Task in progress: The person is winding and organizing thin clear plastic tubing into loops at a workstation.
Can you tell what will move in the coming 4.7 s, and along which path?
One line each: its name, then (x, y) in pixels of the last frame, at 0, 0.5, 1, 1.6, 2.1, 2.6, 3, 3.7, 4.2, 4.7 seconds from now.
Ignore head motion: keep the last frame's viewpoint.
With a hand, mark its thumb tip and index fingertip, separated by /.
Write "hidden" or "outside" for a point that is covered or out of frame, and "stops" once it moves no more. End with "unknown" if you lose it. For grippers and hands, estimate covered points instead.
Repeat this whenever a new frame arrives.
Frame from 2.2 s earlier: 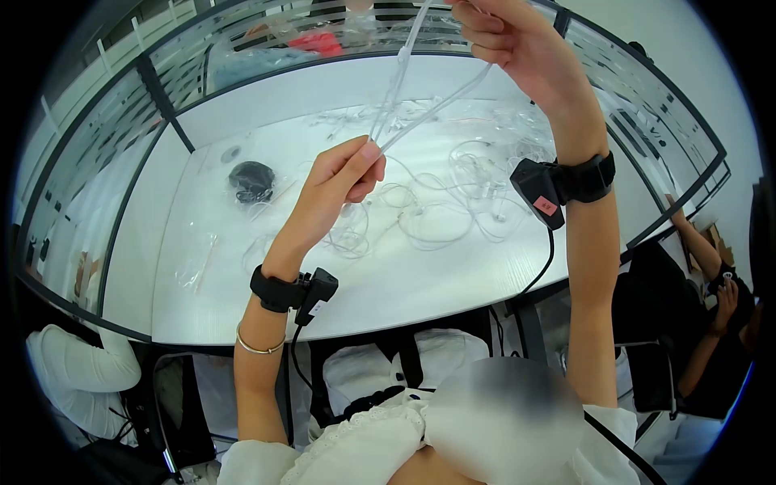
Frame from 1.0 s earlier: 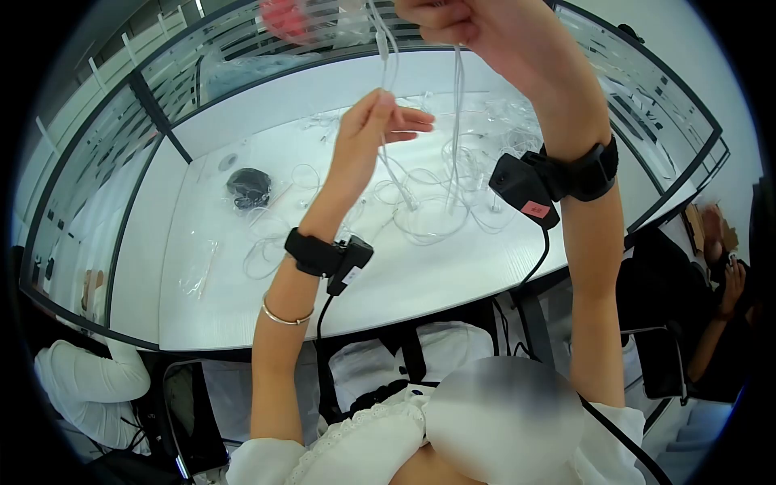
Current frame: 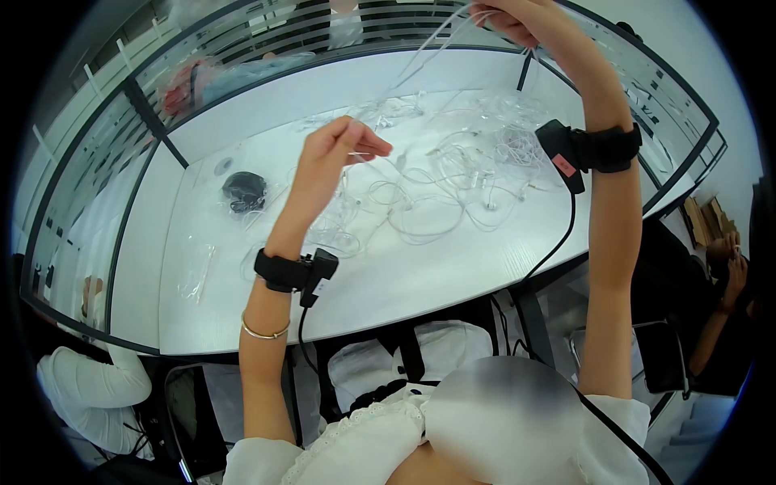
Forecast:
white earphone cable: (412, 67) (342, 93) (327, 164) (363, 197) (371, 212) (362, 220) (367, 220) (371, 215) (373, 221) (364, 216)
left hand: (357, 121)/(374, 141) (176, 151)/(184, 172) (195, 203)/(188, 222) (299, 207)/(296, 167) (375, 200)/(365, 200) (361, 203)/(353, 214) (357, 201)/(349, 216) (359, 200)/(349, 215) (360, 205)/(350, 219) (372, 197)/(372, 200)
right hand: outside/(486, 24) (517, 61)/(536, 88) (459, 139)/(465, 161) (394, 184)/(395, 202) (385, 200)/(379, 205) (386, 205)/(378, 200) (387, 198)/(385, 197) (402, 212)/(404, 206) (399, 213)/(403, 200) (356, 172)/(368, 205)

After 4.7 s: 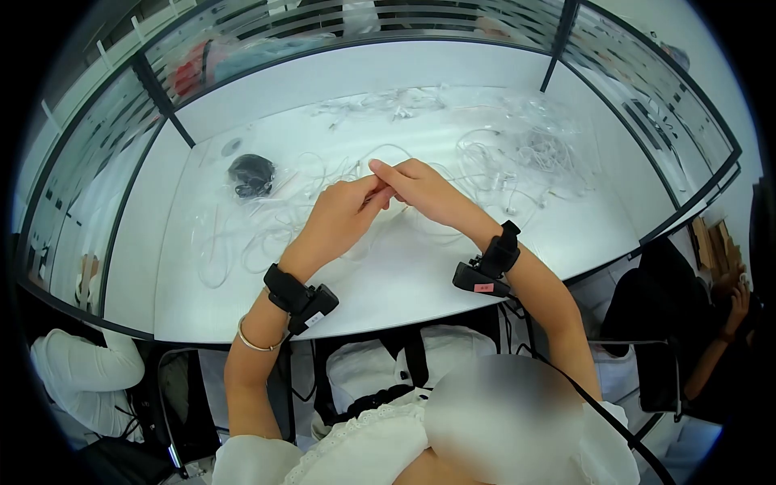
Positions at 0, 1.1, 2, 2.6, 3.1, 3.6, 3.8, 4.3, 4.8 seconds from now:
white earphone cable: (378, 212) (442, 136) (422, 125) (433, 139) (340, 127) (316, 150) (310, 151) (315, 152) (321, 144)
left hand: (389, 193)/(389, 195) (334, 163)/(308, 184) (289, 146)/(265, 177) (311, 168)/(302, 193) (316, 151)/(320, 162) (300, 136)/(323, 157) (297, 138)/(320, 147) (304, 139)/(335, 156) (311, 149)/(333, 159)
right hand: (373, 165)/(383, 201) (586, 102)/(596, 134) (594, 111)/(597, 125) (594, 114)/(596, 121) (398, 82)/(386, 101) (322, 151)/(332, 160) (318, 162)/(328, 168) (326, 146)/(322, 175) (325, 169)/(331, 171)

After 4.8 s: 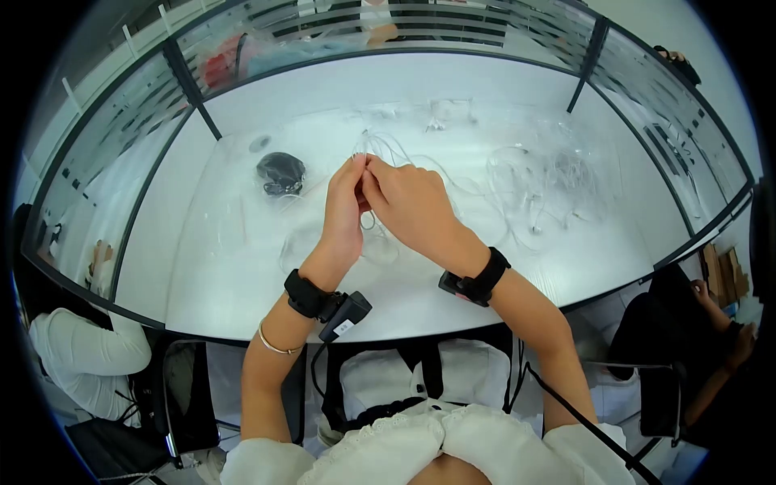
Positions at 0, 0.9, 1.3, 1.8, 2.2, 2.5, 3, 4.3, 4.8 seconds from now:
white earphone cable: (367, 150) (398, 149) (428, 170) (444, 185) (457, 167) (462, 162) (480, 160) (380, 182) (410, 134)
left hand: (357, 154)/(377, 166) (374, 150)/(365, 185) (394, 180)/(375, 210) (403, 206)/(389, 230) (409, 195)/(383, 218) (411, 192)/(387, 218) (422, 194)/(408, 225) (372, 162)/(373, 184) (360, 138)/(340, 178)
right hand: (370, 176)/(374, 178) (421, 154)/(423, 181) (468, 156)/(462, 175) (488, 161)/(496, 170) (511, 110)/(512, 122) (521, 103)/(518, 110) (539, 97)/(536, 109) (365, 228)/(375, 214) (497, 134)/(496, 118)

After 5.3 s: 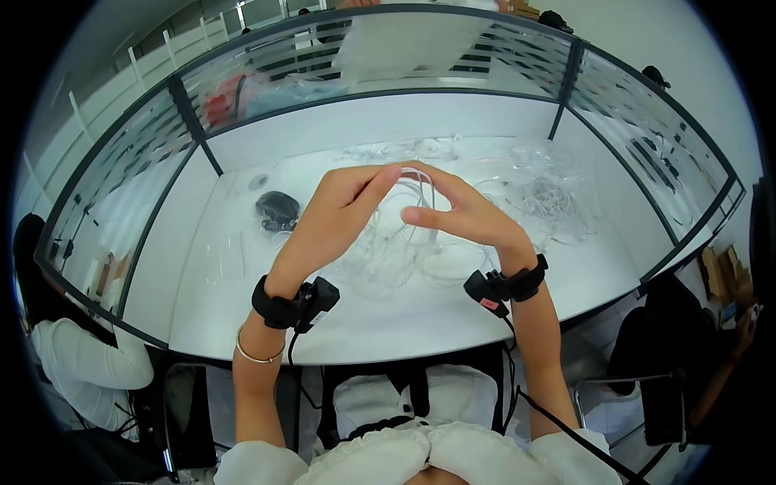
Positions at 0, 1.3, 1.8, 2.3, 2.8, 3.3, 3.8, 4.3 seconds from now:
white earphone cable: (417, 184) (375, 208) (384, 160) (363, 178) (351, 195) (350, 206) (409, 242) (420, 245)
left hand: (391, 168)/(389, 193) (325, 217)/(305, 230) (355, 195)/(345, 221) (367, 198)/(377, 232) (354, 191)/(366, 217) (336, 188)/(349, 224) (411, 244)/(411, 280) (427, 245)/(434, 264)
right hand: (403, 211)/(389, 177) (420, 192)/(445, 218) (439, 132)/(444, 169) (368, 198)/(389, 207) (384, 238)/(378, 224) (385, 193)/(387, 196) (386, 195)/(389, 201) (392, 194)/(393, 196)

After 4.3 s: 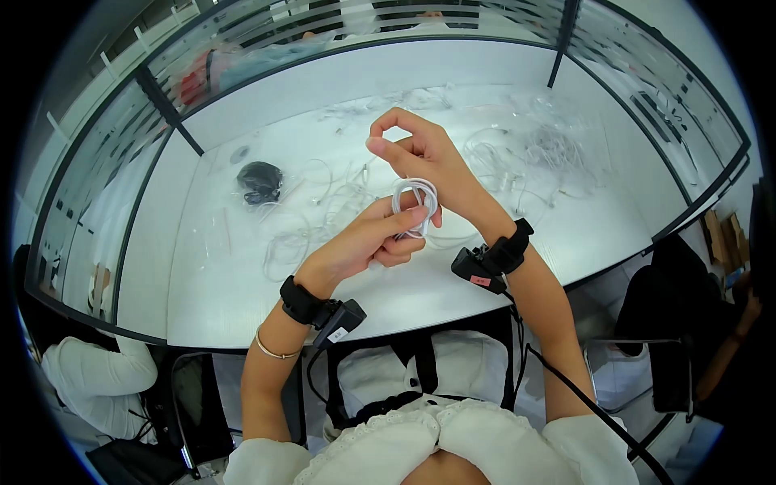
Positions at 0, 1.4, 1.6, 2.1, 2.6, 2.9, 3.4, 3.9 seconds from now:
white earphone cable: (415, 204) (354, 163) (367, 171) (364, 164) (356, 171) (354, 172) (351, 175) (381, 167)
left hand: (424, 203)/(433, 225) (368, 176)/(372, 166) (379, 186)/(377, 183) (371, 186)/(382, 169) (349, 167)/(362, 189) (337, 162)/(359, 179) (337, 165)/(355, 172) (395, 189)/(389, 184)
right hand: (376, 145)/(378, 148) (363, 177)/(359, 155) (377, 178)/(377, 162) (373, 169)/(376, 160) (377, 185)/(379, 176) (371, 193)/(370, 182) (369, 192)/(368, 183) (399, 125)/(400, 134)

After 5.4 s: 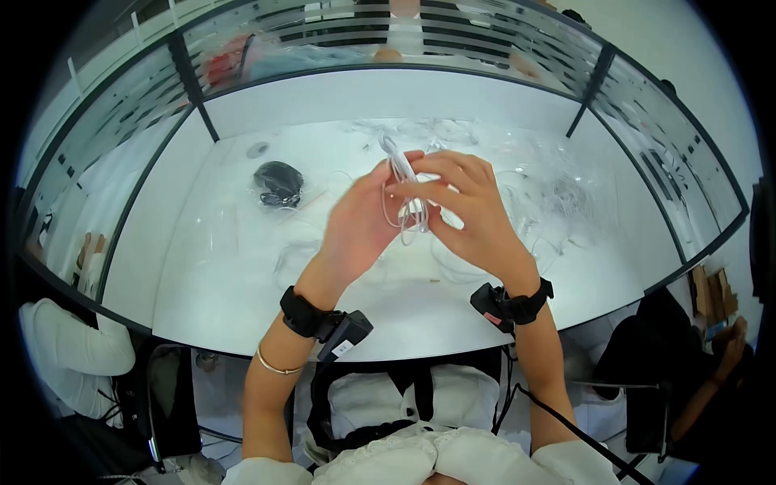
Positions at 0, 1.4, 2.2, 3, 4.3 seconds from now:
white earphone cable: (404, 184) (415, 177) (434, 210) (448, 208) (377, 174)
left hand: (387, 168)/(423, 157) (403, 173)/(401, 183) (409, 212)/(396, 221) (459, 221)/(452, 220) (398, 165)/(392, 183)
right hand: (435, 213)/(402, 194) (424, 190)/(425, 178) (466, 218)/(459, 219) (446, 189)/(452, 192) (496, 157)/(480, 166)

